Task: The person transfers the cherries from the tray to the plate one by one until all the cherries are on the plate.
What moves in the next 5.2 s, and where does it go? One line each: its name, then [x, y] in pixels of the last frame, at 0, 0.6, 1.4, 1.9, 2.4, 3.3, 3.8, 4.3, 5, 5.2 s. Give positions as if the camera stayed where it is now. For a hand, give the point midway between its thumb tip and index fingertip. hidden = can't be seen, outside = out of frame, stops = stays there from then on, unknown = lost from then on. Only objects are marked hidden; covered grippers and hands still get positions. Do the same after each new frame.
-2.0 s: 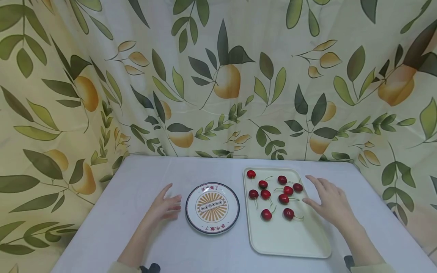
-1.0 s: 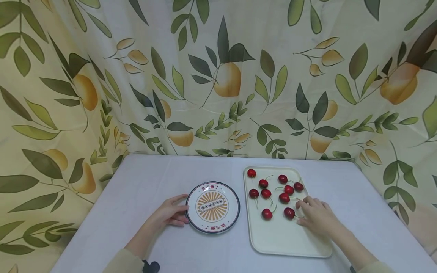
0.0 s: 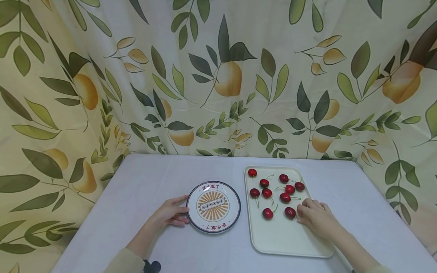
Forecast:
dark red cherry: [290, 213] [287, 207] [238, 186] [214, 188] [208, 193] stops
right hand: [305, 218] [303, 211] [254, 189] [228, 188] [219, 191] [221, 190] [232, 187] [256, 193] [281, 207] [282, 211]

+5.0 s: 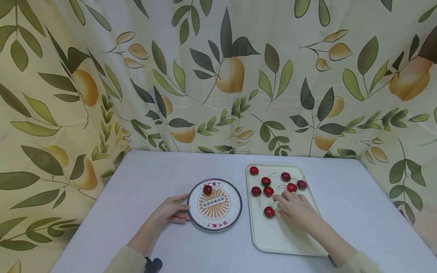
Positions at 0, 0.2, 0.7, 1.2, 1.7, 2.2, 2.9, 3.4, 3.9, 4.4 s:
red cherry: [269, 212] [269, 212] [269, 212] [270, 212] [263, 205] [245, 196] [220, 191] [208, 197] [204, 200] [203, 202]
right hand: [283, 206] [284, 210] [285, 213] [284, 213] [278, 206] [260, 197] [235, 191] [222, 195] [220, 198] [216, 199]

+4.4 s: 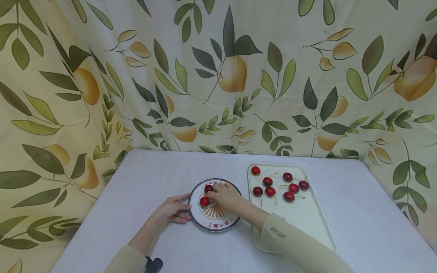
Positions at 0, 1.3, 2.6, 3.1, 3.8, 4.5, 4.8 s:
dark red cherry: [257, 191] hidden [258, 191] [256, 191] [245, 186] [223, 190] [221, 192]
right hand: [218, 199] [247, 198] [270, 198] [269, 198] [260, 193] [240, 194] [237, 195]

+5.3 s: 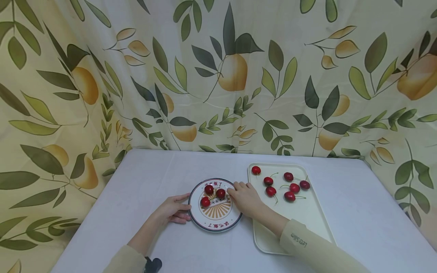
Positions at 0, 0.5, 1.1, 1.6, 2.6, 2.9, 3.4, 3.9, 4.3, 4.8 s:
red cherry: [290, 196] [290, 196] [290, 196] [290, 196] [290, 196] [290, 197] [290, 196] [275, 187] [255, 186] [231, 190]
right hand: [237, 195] [244, 192] [270, 192] [292, 191] [305, 198] [305, 199] [305, 198] [292, 191] [273, 190] [248, 192]

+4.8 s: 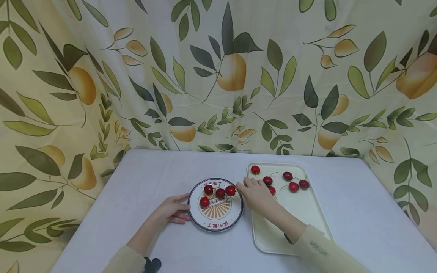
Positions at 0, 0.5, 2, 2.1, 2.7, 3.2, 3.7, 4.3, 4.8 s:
red cherry: [231, 190] [216, 198] [216, 204] stops
right hand: [247, 192] [235, 199] [251, 194] [255, 194] [278, 194] [284, 196] stops

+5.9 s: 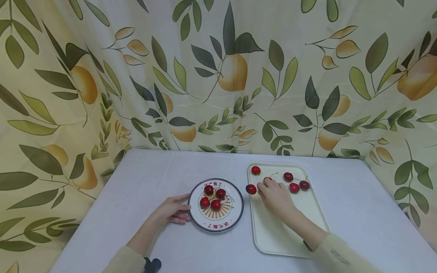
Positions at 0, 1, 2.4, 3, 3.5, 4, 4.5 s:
red cherry: [251, 189] [209, 207] [210, 215] stops
right hand: [266, 192] [224, 207] [222, 210] [255, 187] [291, 178] [309, 177] [314, 180]

